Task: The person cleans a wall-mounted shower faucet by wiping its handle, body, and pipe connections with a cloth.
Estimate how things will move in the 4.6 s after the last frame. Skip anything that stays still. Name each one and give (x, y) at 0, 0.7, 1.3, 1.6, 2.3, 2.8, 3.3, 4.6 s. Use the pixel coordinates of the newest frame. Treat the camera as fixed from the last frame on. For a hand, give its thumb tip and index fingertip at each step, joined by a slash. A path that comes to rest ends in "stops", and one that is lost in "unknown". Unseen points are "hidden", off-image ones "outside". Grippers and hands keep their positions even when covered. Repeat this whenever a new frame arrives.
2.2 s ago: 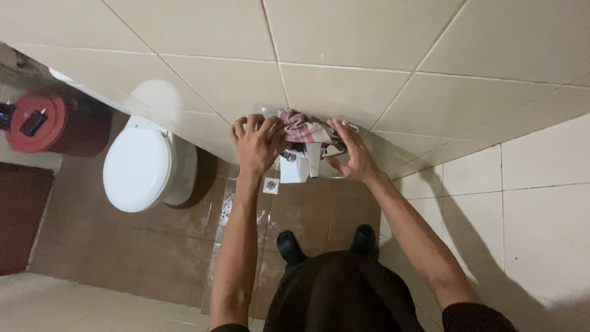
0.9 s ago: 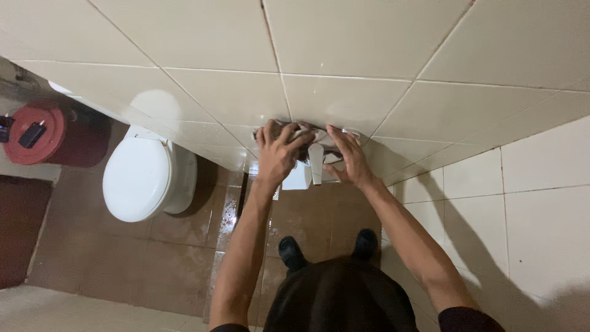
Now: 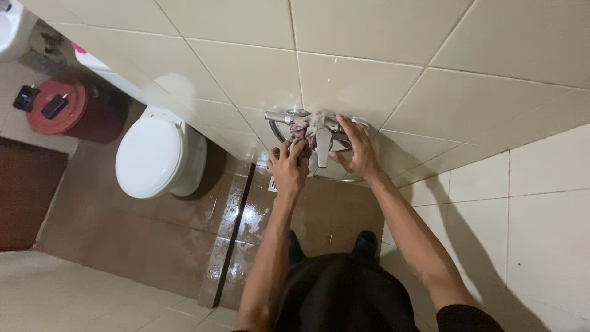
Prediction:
left hand: (303, 159)/(303, 141) (306, 151)/(304, 135) (298, 149)/(299, 132) (303, 155)/(299, 137) (299, 147)/(289, 131) (302, 152)/(297, 135) (297, 144)/(290, 129) (299, 158)/(299, 138)

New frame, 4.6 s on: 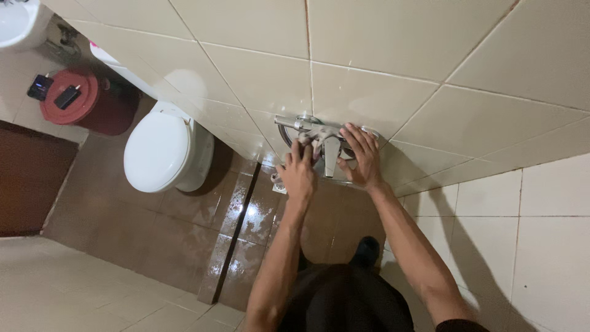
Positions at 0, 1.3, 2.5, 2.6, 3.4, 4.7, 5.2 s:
pink and beige checked cloth: (311, 140) (299, 143) (320, 120) (334, 115) (333, 141) (326, 141) (332, 144)
left hand: (305, 163)/(307, 143) (301, 160)/(301, 142) (315, 145)/(316, 120) (330, 138)/(324, 112) (331, 157)/(335, 124) (327, 150)/(323, 128) (329, 158)/(327, 137)
right hand: (338, 158)/(344, 131) (339, 158)/(348, 128) (334, 158)/(345, 128) (335, 157)/(347, 125) (344, 142)/(346, 124) (335, 145)/(339, 126) (341, 156)/(341, 135)

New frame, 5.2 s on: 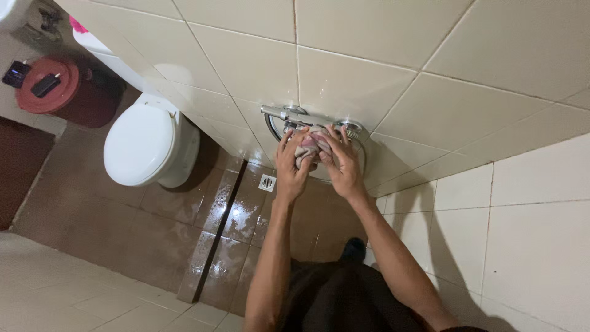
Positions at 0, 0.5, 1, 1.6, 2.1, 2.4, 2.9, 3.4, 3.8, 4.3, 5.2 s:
left hand: (309, 156)/(307, 136) (306, 147)/(305, 126) (301, 166)/(301, 143) (303, 154)/(303, 130) (303, 164)/(301, 141) (299, 147)/(297, 128) (304, 165)/(301, 142) (301, 154)/(304, 131) (302, 163)/(304, 139) (301, 147)/(301, 129) (301, 154)/(301, 133)
right hand: (320, 155)/(321, 134) (321, 140)/(323, 125) (316, 161)/(318, 143) (320, 149)/(322, 131) (322, 158)/(320, 140) (323, 142)/(322, 125) (323, 157)/(322, 141) (322, 146)/(324, 130) (323, 154)/(324, 138) (323, 143)/(321, 126) (323, 148)/(323, 131)

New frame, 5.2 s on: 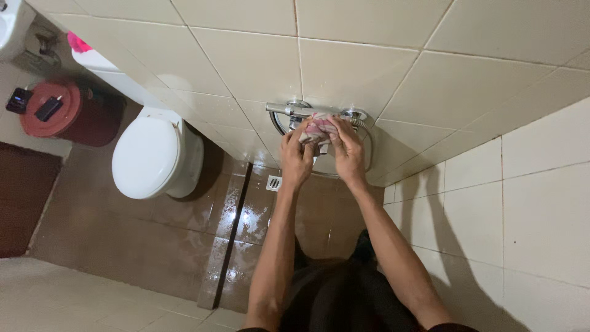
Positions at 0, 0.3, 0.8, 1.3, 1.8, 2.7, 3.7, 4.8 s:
pink and beige checked cloth: (318, 130) (317, 138) (318, 128) (316, 138) (318, 131) (320, 135) (313, 118) (313, 119)
left hand: (309, 144)/(309, 123) (304, 156)/(305, 130) (308, 140)/(306, 121) (307, 155)/(304, 134) (310, 147)/(313, 120) (316, 144)/(311, 127) (306, 132)/(304, 112) (303, 132)/(301, 114)
right hand: (332, 135)/(330, 119) (328, 148)/(329, 130) (330, 134)/(331, 116) (330, 144)/(328, 128) (321, 134)/(319, 115) (327, 141)/(325, 123) (323, 119)/(322, 108) (320, 121)/(318, 109)

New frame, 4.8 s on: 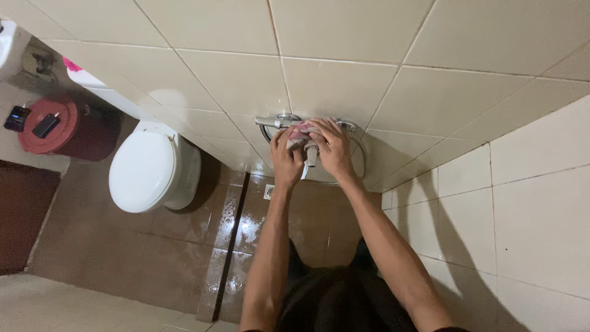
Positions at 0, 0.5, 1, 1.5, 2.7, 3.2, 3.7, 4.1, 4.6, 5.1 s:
pink and beige checked cloth: (305, 132) (307, 149) (306, 134) (306, 153) (290, 185) (288, 146) (294, 132) (288, 126) (311, 126) (286, 120)
left hand: (296, 145)/(293, 127) (299, 172)/(299, 146) (295, 154)/(293, 131) (300, 166)/(295, 145) (281, 192)/(274, 183) (288, 153)/(273, 140) (297, 153)/(302, 135) (288, 142)/(291, 131) (315, 134)/(322, 123) (285, 130)/(291, 122)
right hand: (311, 134)/(310, 122) (317, 153)/(313, 138) (314, 135)/(309, 122) (317, 154)/(311, 138) (316, 187)/(313, 173) (331, 167)/(337, 149) (322, 162)/(349, 123) stops

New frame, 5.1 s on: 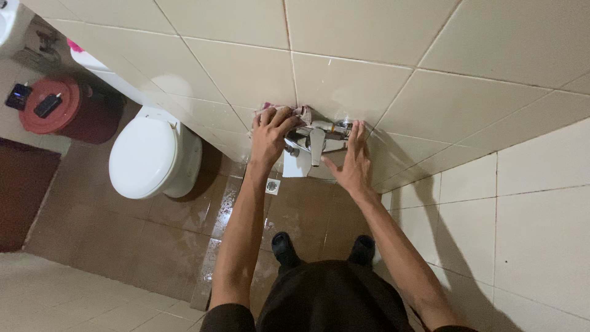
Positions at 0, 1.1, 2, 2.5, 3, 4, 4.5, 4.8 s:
pink and beige checked cloth: (291, 115) (338, 120) (323, 127) (322, 122) (316, 135) (317, 139) (317, 144) (318, 145)
left hand: (290, 126)/(297, 118) (322, 130)/(325, 113) (297, 140)/(308, 118) (299, 135)/(306, 118) (310, 148)/(306, 121) (319, 149)/(308, 125) (321, 152)/(310, 132) (319, 156)/(302, 127)
right hand: (321, 159)/(359, 124) (347, 136)/(358, 120) (343, 144)/(342, 114) (340, 136)/(337, 117) (321, 140)/(326, 116) (328, 146)/(334, 119) (329, 152)/(333, 129) (322, 150)/(329, 127)

